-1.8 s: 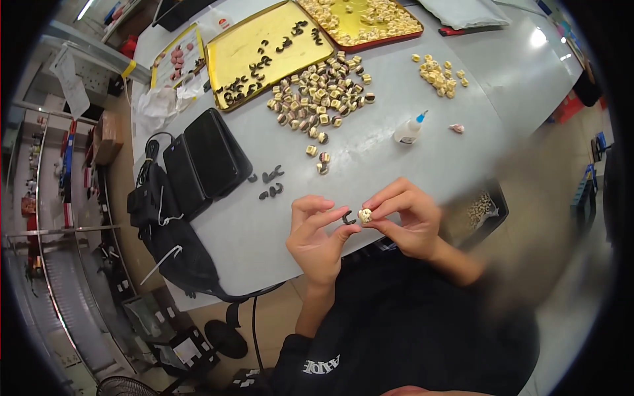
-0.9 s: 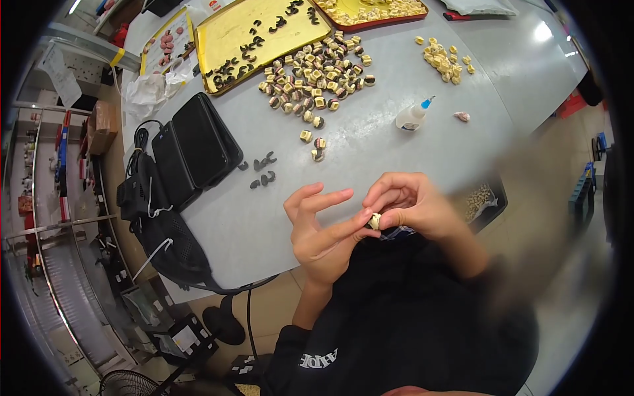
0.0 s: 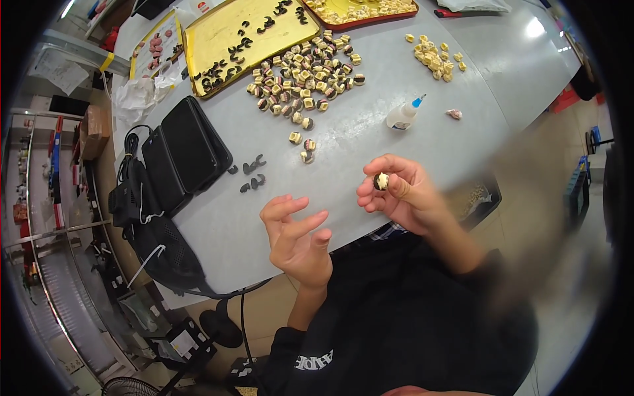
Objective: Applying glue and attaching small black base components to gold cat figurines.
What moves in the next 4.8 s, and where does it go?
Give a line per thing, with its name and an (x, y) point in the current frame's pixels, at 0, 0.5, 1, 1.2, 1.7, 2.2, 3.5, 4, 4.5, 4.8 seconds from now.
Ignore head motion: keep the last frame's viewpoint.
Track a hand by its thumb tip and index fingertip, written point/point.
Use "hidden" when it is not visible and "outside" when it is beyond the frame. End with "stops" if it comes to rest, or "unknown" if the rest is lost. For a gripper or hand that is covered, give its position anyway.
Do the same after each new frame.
glue bottle with blue nozzle: (402, 116) (402, 116) (402, 116) (402, 116) (402, 116) (396, 117) (384, 168) (387, 167) (391, 166) (389, 171)
black C-shaped base piece: (376, 182) (363, 188) hidden hidden hidden hidden hidden hidden hidden hidden
gold cat figurine: (382, 181) (360, 193) hidden hidden hidden hidden hidden hidden hidden hidden
black C-shaped base piece: (245, 187) (245, 187) (245, 187) (245, 191) (245, 201) hidden (329, 222) stops
left hand: (334, 233)/(322, 214) (317, 214)/(314, 207) (250, 193)/(242, 178) (252, 197)/(245, 184) (240, 203)/(238, 196) (294, 213)/(290, 193) (351, 236)/(329, 217) stops
right hand: (396, 175)/(370, 174) (364, 198)/(357, 176) (385, 151)/(384, 128) (398, 151)/(396, 137) (436, 137)/(447, 121) (396, 136)/(404, 102) (412, 154)/(380, 150) unknown

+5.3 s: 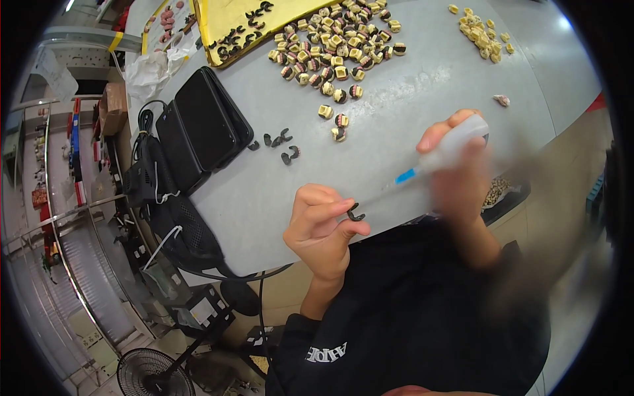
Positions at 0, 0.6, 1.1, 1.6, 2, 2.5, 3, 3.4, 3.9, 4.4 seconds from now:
glue bottle with blue nozzle: (452, 147) (450, 102) stops
black C-shaped base piece: (354, 213) (336, 211) (335, 206) (364, 214) (370, 224) (384, 195) (407, 177) (402, 192) (404, 149) hidden
gold cat figurine: hidden hidden (488, 49) (419, 217) (379, 222) (391, 197) (413, 176) (397, 197) (397, 149) hidden
left hand: (377, 229)/(349, 202) (350, 218)/(333, 205) (348, 212)/(335, 202) (381, 221)/(362, 205) (386, 238)/(368, 215) (374, 225)/(356, 203) (328, 223)/(342, 208) (318, 228)/(340, 212) (309, 200)/(305, 188) (291, 175)/(287, 168)
right hand: (478, 140)/(449, 123) (458, 108)/(472, 84) (494, 53)/(497, 50) (426, 226)/(430, 207) (388, 220)/(385, 197) (389, 206)/(369, 188) (428, 180)/(394, 158) (394, 216)/(389, 178) (404, 161)/(398, 136) (434, 159)/(444, 134)

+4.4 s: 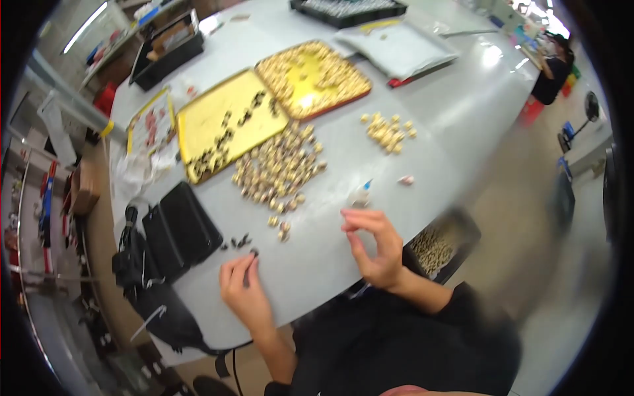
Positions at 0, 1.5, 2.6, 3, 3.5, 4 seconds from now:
glue bottle with blue nozzle: (361, 196) (343, 224) (335, 238) (337, 238) (334, 242) (332, 244)
left hand: (254, 266)/(250, 260) (293, 283)/(286, 271) (301, 284)/(284, 274) (303, 285)/(285, 276) (306, 288)/(290, 278) (314, 294)/(296, 280)
right hand: (353, 237)/(353, 219) (346, 224)/(339, 214) (351, 225)/(332, 221) (352, 227)/(331, 224) (350, 232)/(330, 231) (346, 237)/(329, 235)

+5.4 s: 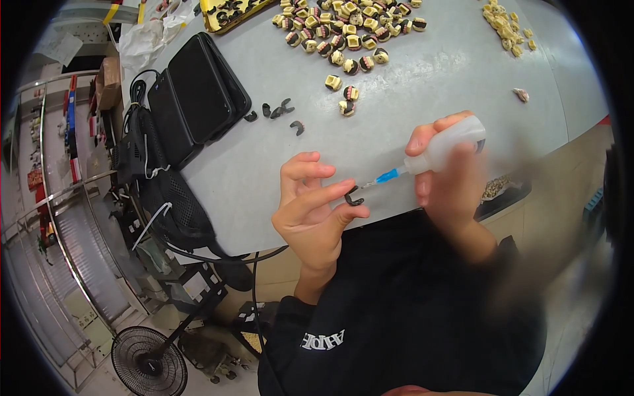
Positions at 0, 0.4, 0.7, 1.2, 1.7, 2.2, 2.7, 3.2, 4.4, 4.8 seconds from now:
glue bottle with blue nozzle: (444, 148) (473, 110) (458, 99) (457, 101) (457, 101) (457, 101) (457, 101) (457, 101) (457, 101) (453, 106)
black C-shaped base piece: (352, 197) (337, 195) (332, 195) (331, 194) (340, 193) (355, 198) (365, 212) (395, 184) hidden hidden
gold cat figurine: hidden hidden hidden (515, 52) (553, 96) (400, 189) (375, 210) (398, 193) hidden hidden
black C-shaped base piece: (297, 128) (297, 128) (297, 128) (297, 128) (297, 128) (297, 128) (297, 128) (297, 128) hidden (307, 168)
left hand: (376, 214)/(351, 186) (357, 206)/(337, 184) (352, 208)/(330, 185) (352, 208)/(329, 181) (362, 207)/(339, 187) (374, 207)/(354, 186) (379, 225)/(364, 200) (373, 234)/(349, 196) (303, 147)/(302, 134) (305, 168)/(301, 146)
right hand: (469, 145)/(435, 125) (464, 118)/(479, 92) (447, 115)/(464, 86) (521, 62)/(528, 54) (552, 98)/(556, 86) (402, 194)/(396, 175) (382, 207)/(371, 175) (404, 204)/(380, 166) (477, 148)/(491, 119) (441, 118)/(442, 76)

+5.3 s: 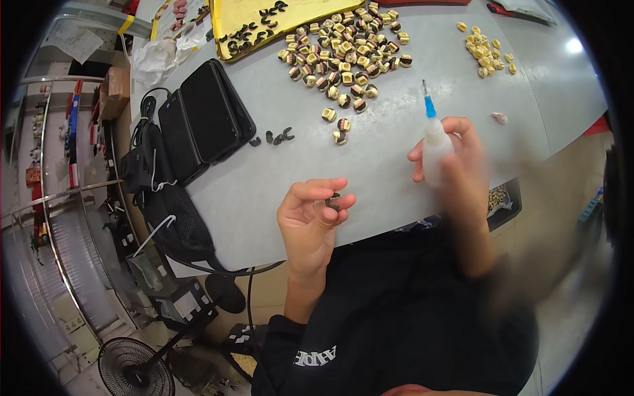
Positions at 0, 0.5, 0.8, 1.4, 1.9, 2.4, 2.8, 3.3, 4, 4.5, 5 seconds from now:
glue bottle with blue nozzle: (437, 153) (428, 166) (424, 176) (424, 179) (431, 179) (429, 185) (439, 174) (446, 118) stops
black C-shaped base piece: (332, 202) (338, 215) (344, 217) (346, 216) (344, 214) (348, 214) (337, 209) (319, 207) (321, 212) (330, 224) (340, 225)
gold cat figurine: hidden hidden hidden hidden hidden hidden hidden hidden (483, 65) (357, 218) (350, 221)
left hand: (328, 212)/(324, 191) (348, 232)/(315, 196) (360, 238)/(325, 199) (365, 238)/(333, 191) (362, 232)/(328, 189) (369, 232)/(338, 190) (351, 233)/(322, 185) (325, 219)/(301, 185) (327, 225)/(306, 191) (334, 245)/(318, 200) (351, 246)/(331, 206)
right hand: (442, 160)/(428, 127) (454, 161)/(423, 141) (452, 173)/(421, 154) (448, 177)/(420, 157) (453, 173)/(428, 157) (452, 188)/(432, 162) (455, 181)/(441, 151) (445, 133)/(463, 107) (494, 70)/(495, 69) (361, 223)/(355, 197) (356, 224)/(352, 203)

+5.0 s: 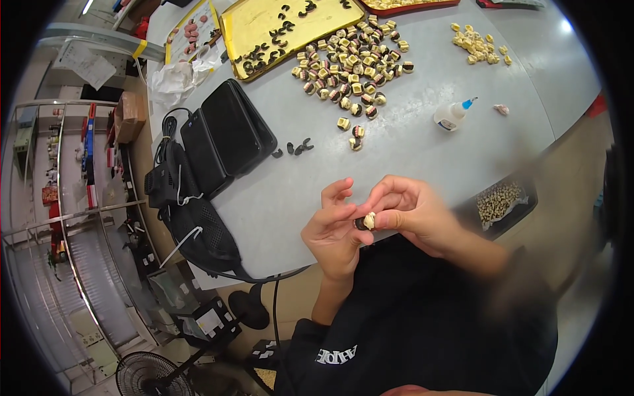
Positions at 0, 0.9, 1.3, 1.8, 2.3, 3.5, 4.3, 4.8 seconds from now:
glue bottle with blue nozzle: (451, 117) (451, 117) (451, 117) (451, 117) (451, 117) (427, 125) (422, 113) (425, 129)
black C-shaped base piece: (361, 224) (403, 171) (393, 156) (382, 158) stops
gold cat figurine: (369, 221) (399, 176) (391, 160) (382, 158) stops
black C-shaped base piece: (290, 148) (290, 148) (290, 148) (300, 152) (311, 155) (347, 188) (336, 172) (339, 190)
left hand: (372, 242)/(350, 206) (322, 214)/(325, 191) (325, 199)/(321, 186) (310, 155)/(307, 142) (310, 162)/(305, 156) (351, 195)/(343, 180) (340, 178)/(331, 166) (342, 196)/(329, 184)
right hand: (375, 221)/(370, 203) (402, 178)/(387, 166) (393, 175)/(385, 145) (443, 162)/(452, 141) (452, 140)/(474, 104) (443, 109)/(419, 115) (436, 96)/(417, 101) (448, 109)/(423, 114)

